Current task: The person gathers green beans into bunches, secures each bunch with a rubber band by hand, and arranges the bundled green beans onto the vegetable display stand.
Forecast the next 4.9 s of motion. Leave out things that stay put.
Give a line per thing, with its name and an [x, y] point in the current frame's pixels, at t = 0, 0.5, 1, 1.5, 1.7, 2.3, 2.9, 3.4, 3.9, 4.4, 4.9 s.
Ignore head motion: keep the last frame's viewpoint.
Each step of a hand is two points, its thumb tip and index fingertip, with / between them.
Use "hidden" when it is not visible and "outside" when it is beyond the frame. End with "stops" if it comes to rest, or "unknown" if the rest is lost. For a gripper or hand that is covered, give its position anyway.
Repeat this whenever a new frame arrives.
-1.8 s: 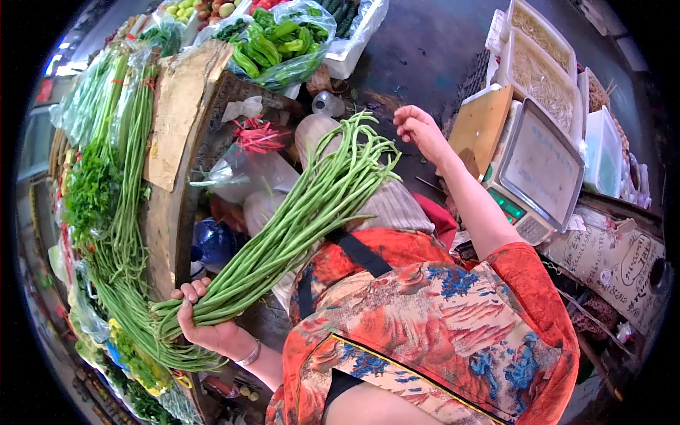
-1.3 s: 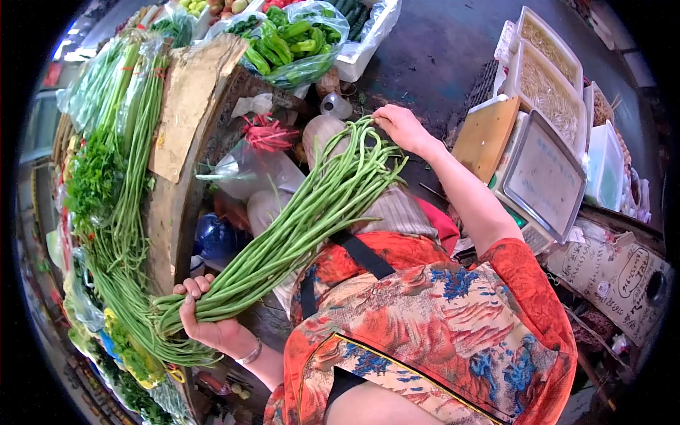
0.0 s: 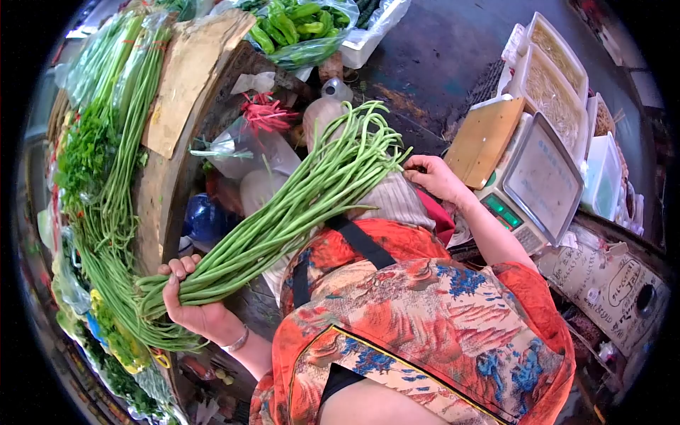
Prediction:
bunch of long green beans: [283, 218] [260, 237] [266, 234] [254, 240] [249, 239] [228, 267] [205, 314] [212, 325] [224, 301] [237, 279] [231, 277]
left hand: [173, 279]/[167, 268] [176, 279]/[168, 270] [177, 276]/[170, 268] [174, 276]/[165, 268] [172, 278]/[164, 270] [174, 286]/[164, 277] [221, 305]/[194, 256] [259, 327]/[241, 292] [273, 294]/[255, 266] [256, 301]/[246, 290] [254, 304]/[243, 289]
right hand: [406, 176]/[404, 171] [410, 172]/[408, 167] [412, 163]/[409, 170] [438, 124]/[438, 140] [458, 60]/[448, 63] [304, 141]/[291, 127] [195, 365]/[118, 284] [208, 363]/[193, 363] [211, 351]/[193, 343] unknown

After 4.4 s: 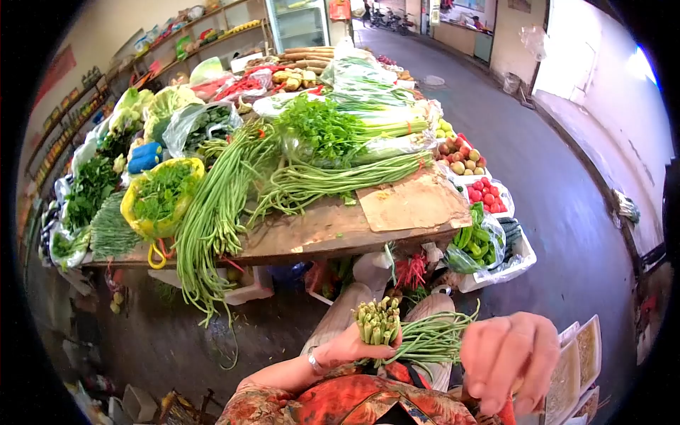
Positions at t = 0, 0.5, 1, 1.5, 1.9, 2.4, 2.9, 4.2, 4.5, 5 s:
bunch of long green beans: [402, 335] [400, 331] [399, 331] [398, 330] [398, 330] [399, 330] [387, 324] stops
left hand: [397, 353]/[395, 344] [394, 353]/[393, 342] [393, 353]/[392, 339] [392, 353]/[394, 338] [393, 350]/[396, 337] [393, 353]/[395, 337] [398, 343]/[399, 317] stops
right hand: [537, 407]/[520, 406] outside outside outside [495, 423]/[475, 421] [493, 422]/outside [387, 332]/[377, 300] [387, 323]/[388, 317] [388, 323]/[387, 318] [387, 321]/[390, 301]

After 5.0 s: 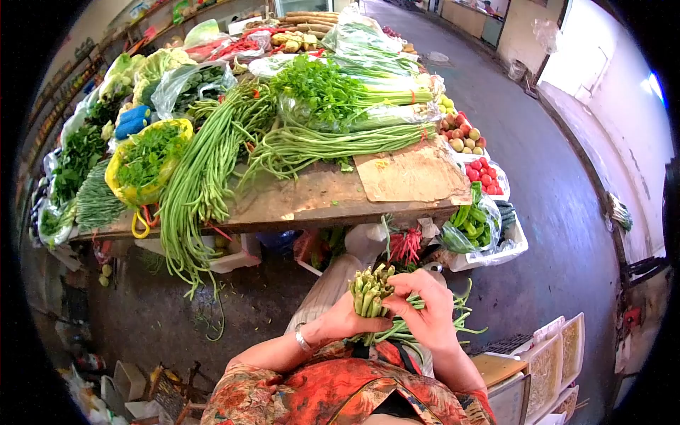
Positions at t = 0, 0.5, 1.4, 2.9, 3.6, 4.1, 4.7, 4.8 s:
bunch of long green beans: [381, 305] [385, 308] [388, 309] [383, 331] [382, 329] [384, 321] stops
left hand: [389, 325]/[396, 300] [390, 327]/[390, 313] [390, 325]/[397, 294] [390, 355]/[406, 331] [395, 347]/[405, 325] [399, 342]/[408, 317] stops
right hand: [386, 302]/[392, 281] [387, 301]/[387, 271] [388, 309]/[397, 264] [377, 317]/[367, 308] [380, 314]/[364, 303] [381, 310]/[364, 293] [382, 310]/[369, 302] [383, 309]/[371, 302]

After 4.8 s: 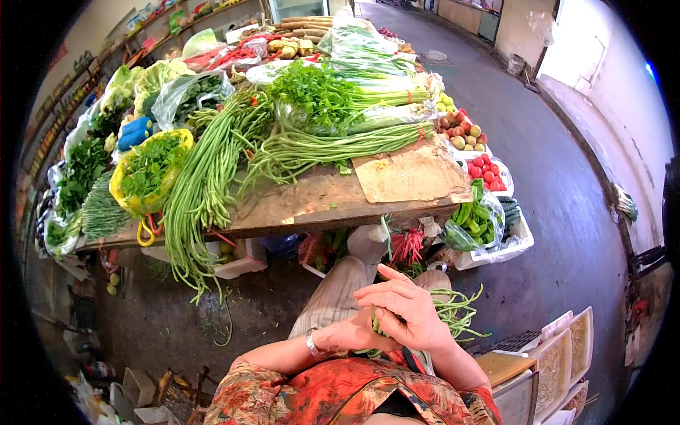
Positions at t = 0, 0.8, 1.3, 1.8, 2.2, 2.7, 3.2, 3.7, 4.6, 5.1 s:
bunch of long green beans: [382, 323] [384, 325] [384, 324] [383, 323] [389, 320] [386, 305] [384, 306] [382, 305] [384, 306] [366, 309]
left hand: [397, 344]/[407, 316] [396, 346]/[406, 318] [397, 346]/[407, 319] [396, 346]/[407, 318] [396, 341]/[407, 312] [394, 327]/[400, 298] [390, 330]/[400, 294] [391, 327]/[398, 293] [391, 334]/[399, 291] [368, 299]/[361, 283]
right hand: [378, 309]/[366, 301] [382, 309]/[371, 307] [385, 308]/[374, 305] [388, 305]/[375, 303] [381, 315]/[375, 291] [391, 311]/[392, 262] [384, 304]/[383, 268] [387, 300]/[385, 264] [394, 301]/[388, 258] [378, 295]/[373, 304]

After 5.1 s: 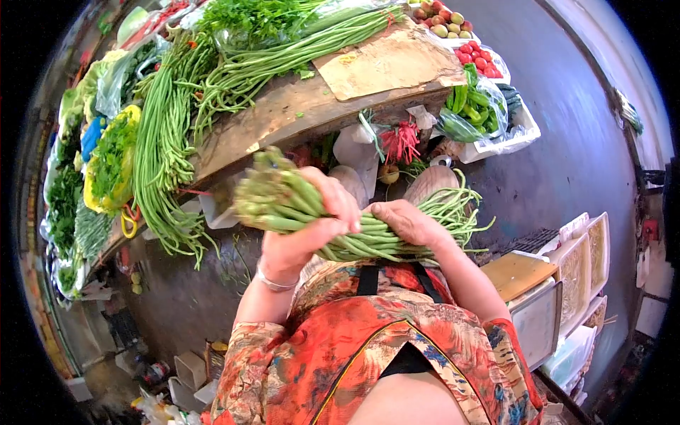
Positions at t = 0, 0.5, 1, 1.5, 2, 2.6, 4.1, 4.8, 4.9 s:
bunch of long green beans: [356, 232] [189, 212] [225, 169] [253, 148] [252, 140] [252, 148] [357, 200] [385, 211] [390, 214]
yellow rubber band: [346, 58] [346, 58] [346, 58] [346, 58] [340, 57] [355, 65] [436, 224] [443, 207] [446, 213]
left hand: [342, 227]/[329, 206] [74, 225]/[65, 210] [232, 133]/[227, 122] [257, 112]/[256, 108] [260, 112]/[255, 107] [259, 114]/[255, 111] [402, 229]/[406, 206] [427, 242]/[433, 208] [429, 244]/[438, 213]
right hand: [372, 209]/[370, 220] [393, 199]/[390, 189] [389, 185]/[386, 175] [365, 72]/[362, 69] [343, 61]/[346, 57] [361, 58]/[355, 59] [433, 229]/[417, 217] [424, 236]/[426, 165] [428, 241]/[428, 169]

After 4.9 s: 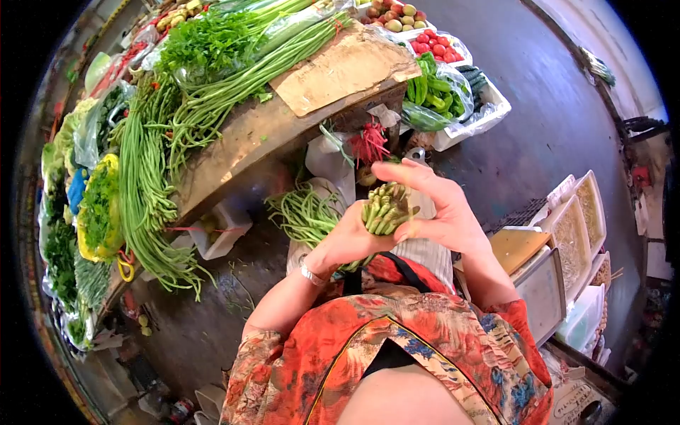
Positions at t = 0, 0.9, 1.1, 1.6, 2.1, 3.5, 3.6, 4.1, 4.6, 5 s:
bunch of long green beans: [359, 218] [352, 200] [364, 204] [352, 197] [363, 207] [360, 207] [356, 203] [358, 216] [351, 220] [365, 202]
yellow rubber band: [408, 207] [419, 224] [420, 229] [412, 204] [411, 186] [391, 206] [381, 201] [380, 189] [379, 177] [379, 168]
left hand: [402, 239]/[406, 208] [393, 204]/[390, 193] [409, 216]/[408, 199] [393, 195]/[389, 185] [407, 212]/[400, 191] [414, 223]/[397, 184] [406, 217]/[389, 173] [404, 215]/[405, 146] [393, 233]/[394, 194] [386, 251]/[353, 137]
right hand: [396, 237]/[382, 169] [456, 258]/[441, 247] [430, 307]/[404, 293] [397, 235]/[409, 174] [395, 197]/[398, 159] [407, 204]/[404, 161] [391, 235]/[385, 180] [338, 267]/[332, 246] [344, 276]/[337, 237] [347, 260]/[342, 230]

